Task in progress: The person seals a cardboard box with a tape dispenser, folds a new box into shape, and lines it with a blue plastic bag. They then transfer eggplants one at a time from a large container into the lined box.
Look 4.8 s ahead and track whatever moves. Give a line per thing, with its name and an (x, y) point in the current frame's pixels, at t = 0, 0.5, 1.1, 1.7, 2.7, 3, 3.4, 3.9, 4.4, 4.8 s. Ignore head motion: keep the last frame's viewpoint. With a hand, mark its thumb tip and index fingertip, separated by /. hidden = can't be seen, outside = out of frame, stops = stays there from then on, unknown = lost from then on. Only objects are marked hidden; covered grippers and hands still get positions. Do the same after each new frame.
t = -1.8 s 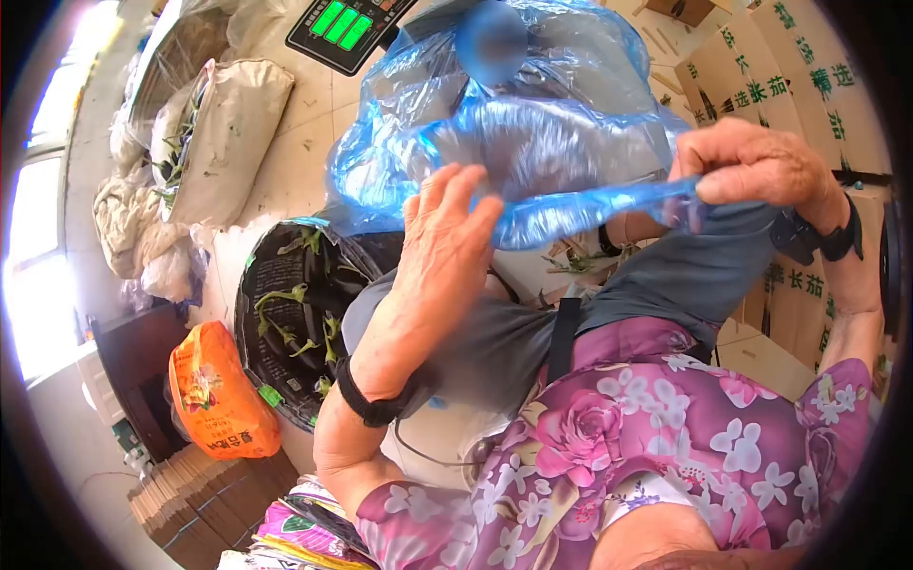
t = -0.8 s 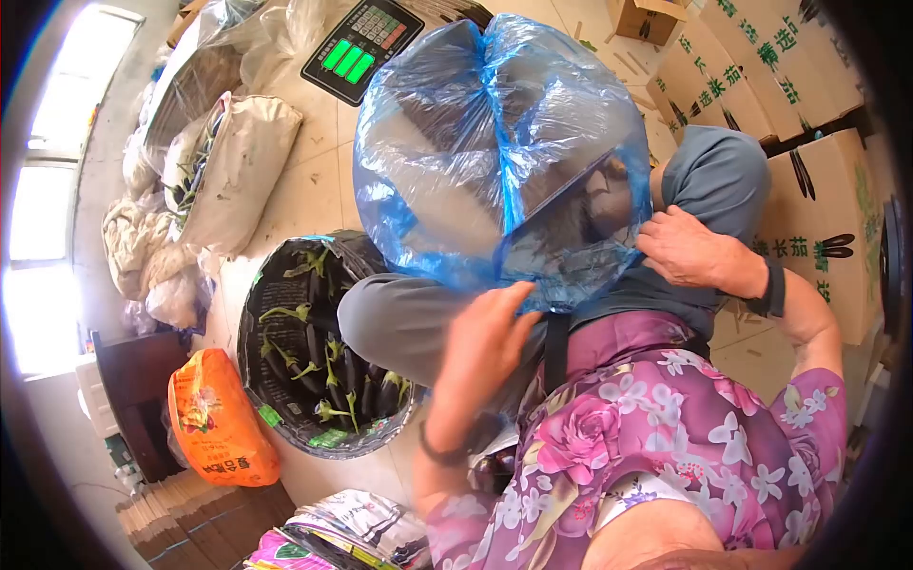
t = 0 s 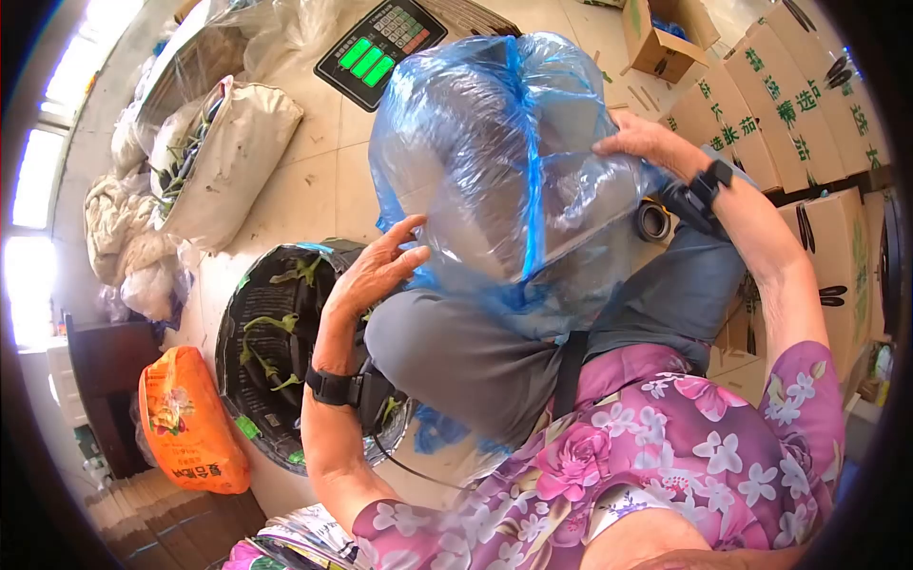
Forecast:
blue plastic liner bag: (511, 178) (550, 178) (546, 189) (554, 201) (537, 200) (559, 176) (555, 156) (553, 142) (540, 146) (496, 179)
open cardboard box: (511, 178) (545, 185) (540, 173) stops
large round black container: (307, 356) (307, 356) (307, 356) (307, 356) (307, 356) (307, 356) (318, 373) (319, 365) (331, 359) (331, 359)
dark purple eggplant: hidden hidden hidden hidden (291, 357) (291, 357) (291, 357) (291, 357) (288, 338) (220, 310)
left hand: (427, 252)/(422, 219) (446, 280)/(456, 248) (470, 270)/(477, 257) (449, 254)/(436, 228) (489, 249)/(476, 233) (455, 296)/(444, 284) (440, 403)/(431, 390) (390, 348)/(397, 347) (307, 325)/(296, 334) (294, 259)/(295, 218)
right hand: (596, 150)/(584, 122) (634, 150)/(643, 112) (550, 258)/(533, 248) (567, 192)/(566, 181) (573, 175)/(577, 156) (576, 239)/(575, 235) (582, 206)/(580, 199) (593, 173)/(583, 163) (576, 175)/(566, 168) (330, 206)/(341, 167)

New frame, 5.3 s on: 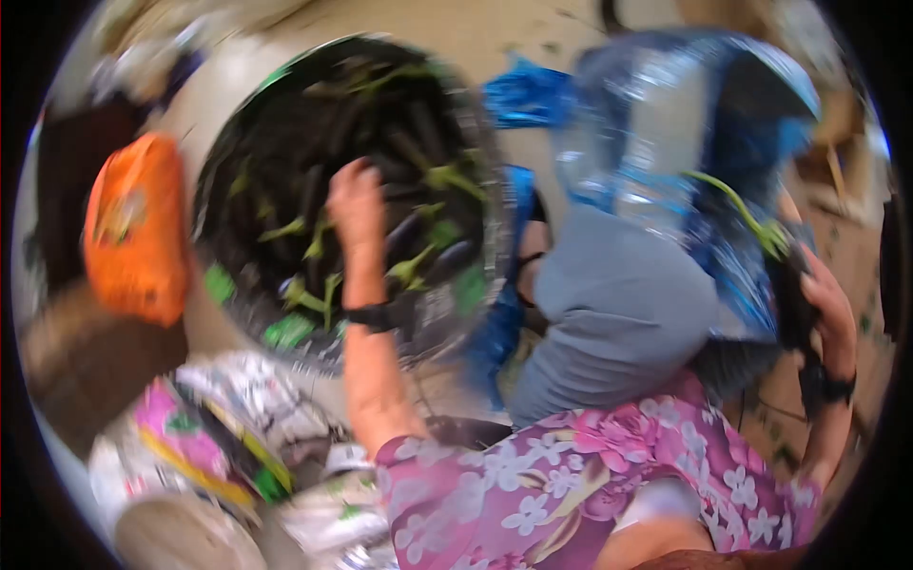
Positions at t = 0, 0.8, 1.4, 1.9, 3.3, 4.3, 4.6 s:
dark purple eggplant: (789, 292) (701, 182) hidden hidden hidden (707, 197) (707, 197)
dark purple eggplant: (347, 125) (349, 122) (397, 206) (784, 239) (695, 196) hidden hidden
dark purple eggplant: (404, 234) (404, 234) hidden hidden (422, 229) (786, 261) (727, 228)
left hand: (367, 173)/(363, 164) (357, 143)/(327, 127) (388, 222)/(384, 183) (625, 218)/(635, 151) (408, 223)/(431, 219) (682, 170)/(676, 158) (577, 158)/(584, 149)
right hand: (808, 282)/(780, 241) (676, 190)/(686, 174) (729, 190)/(709, 176) (800, 238)/(776, 204) (681, 200)/(682, 202) (791, 228)/(775, 182) (717, 192)/(715, 182)

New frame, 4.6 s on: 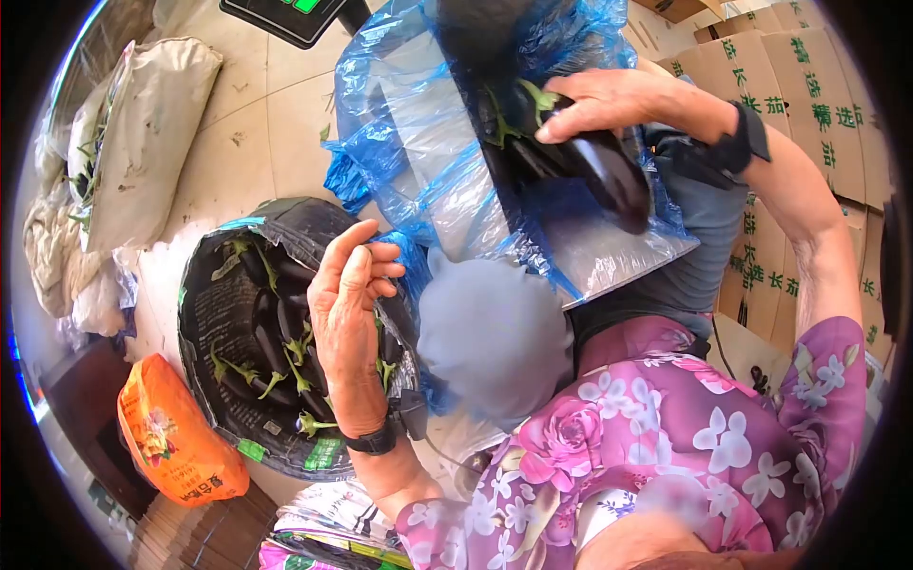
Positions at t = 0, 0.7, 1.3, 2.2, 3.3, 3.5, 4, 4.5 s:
dark purple eggplant: (596, 157) (567, 151) (568, 155) (582, 150) (557, 106) stops
left hand: (360, 250)/(371, 225) (413, 255)/(420, 242) (428, 250)/(429, 240) (433, 251)/(437, 248) (434, 253)/(435, 248) (440, 255)/(436, 241) (436, 254)/(437, 245) (449, 254)/(454, 248)
right hand: (550, 136)/(559, 114) (539, 160)/(553, 130) (562, 172)/(551, 154) (569, 139)/(572, 120) (557, 107)/(531, 112) (584, 109)/(570, 98) (532, 169)/(533, 141) (537, 161)/(549, 148)

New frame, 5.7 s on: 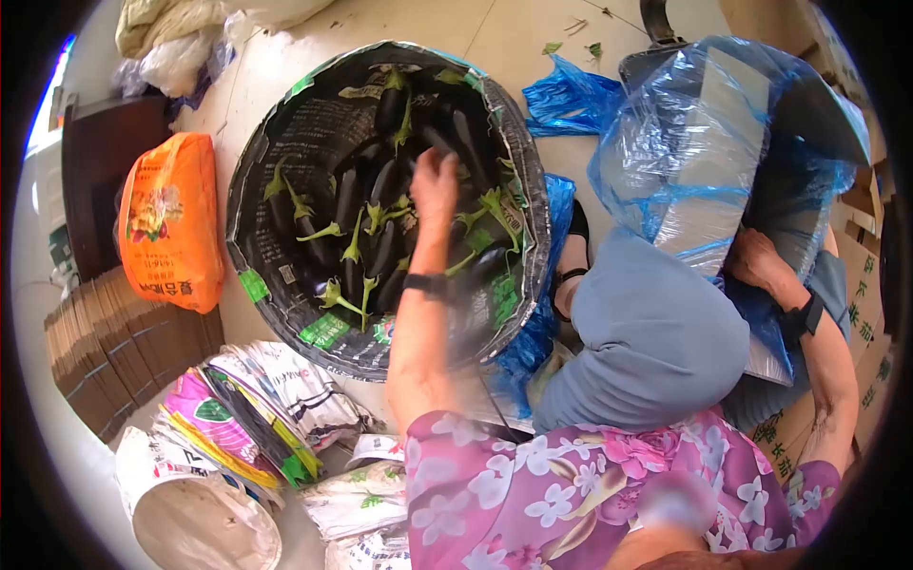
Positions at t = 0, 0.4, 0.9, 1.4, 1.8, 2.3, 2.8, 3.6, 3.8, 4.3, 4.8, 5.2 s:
dark purple eggplant: (439, 145) (446, 143) (859, 193) (758, 178) (754, 187) hidden hidden hidden hidden hidden hidden hidden
dark purple eggplant: (469, 142) (469, 142) (469, 142) (469, 142) (469, 142) (469, 142) (457, 124) hidden (860, 243) (736, 169) (747, 193) (768, 191)
left hand: (452, 156)/(433, 151) (461, 160)/(448, 146) (861, 146)/(842, 98) (548, 163)/(551, 147) (553, 208)/(558, 192) (463, 149)/(449, 140) (485, 132)/(472, 122) (763, 240)/(780, 169) (614, 155)/(618, 135) (568, 207)/(571, 193) (457, 180)/(453, 175) (478, 158)/(479, 168)
right hand: (720, 260)/(731, 252) (768, 231)/(765, 218) unknown

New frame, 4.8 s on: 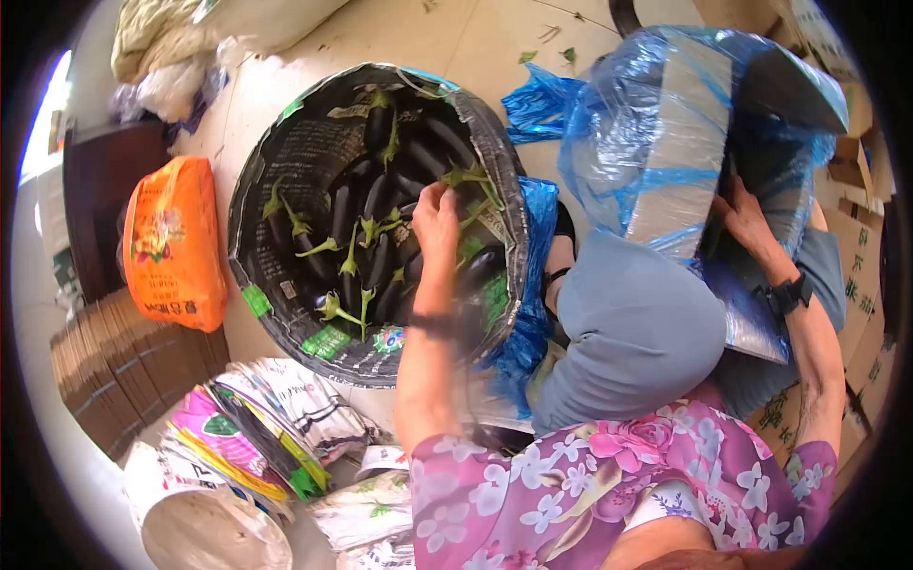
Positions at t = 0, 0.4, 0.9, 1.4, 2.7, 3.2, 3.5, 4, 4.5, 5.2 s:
dark purple eggplant: (728, 182) (746, 177) (779, 169) (779, 169) hidden hidden hidden hidden hidden hidden
dark purple eggplant: (427, 157) (429, 159) (415, 146) (758, 123) (741, 212) (748, 213) (763, 215) hidden hidden hidden
dark purple eggplant: (451, 141) (451, 141) (451, 141) (451, 141) (451, 141) (451, 133) (458, 127) (830, 148) (798, 231) (733, 205)
left hand: (446, 192)/(443, 187) (466, 169)/(468, 179) (434, 202)/(444, 204) (733, 224)/(720, 206) (440, 208)/(440, 200) (489, 159)/(460, 158) (439, 181)/(449, 173) (812, 250)/(791, 175) (690, 54)/(701, 62) (409, 237)/(410, 229)
right hand: (709, 196)/(726, 178) (735, 200)/(737, 187) (820, 185)/(808, 169) (838, 178)/(824, 134) (732, 184)/(746, 165) (764, 192)/(768, 162) (818, 183)/(819, 163) unknown

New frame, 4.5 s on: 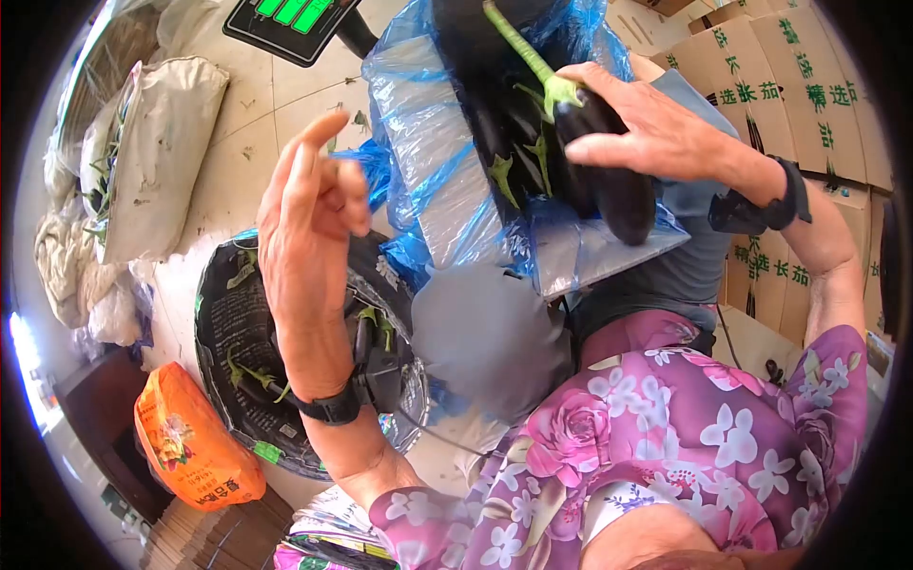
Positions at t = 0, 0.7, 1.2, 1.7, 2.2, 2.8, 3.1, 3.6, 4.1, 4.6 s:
open cardboard box: (528, 150) (528, 150) (529, 108) (498, 124) (508, 135) (505, 137) (490, 136) stops
dark purple eggplant: (605, 160) (561, 166) hidden hidden hidden hidden hidden hidden hidden hidden
dark purple eggplant: (353, 352) (353, 352) (353, 352) (353, 352) (353, 352) (365, 341) (328, 356) (301, 389) (326, 390) (339, 387)
left hand: (318, 153)/(357, 125) (337, 354)/(337, 346) (326, 314)/(307, 313) (316, 237)/(311, 238) (345, 327)/(347, 317) (380, 331)/(363, 322) (352, 335)/(324, 331) (309, 372)/(288, 327) (289, 378)/(311, 333) (300, 370)/(324, 327)
right hand: (577, 151)/(566, 85) (527, 140)/(539, 105) (575, 131)/(577, 106) (576, 184)/(564, 151) (590, 191)/(580, 161) (600, 191)/(583, 158) (583, 180)/(565, 154) (499, 227)/(485, 206) (502, 210)/(492, 196) (506, 207)/(496, 199)

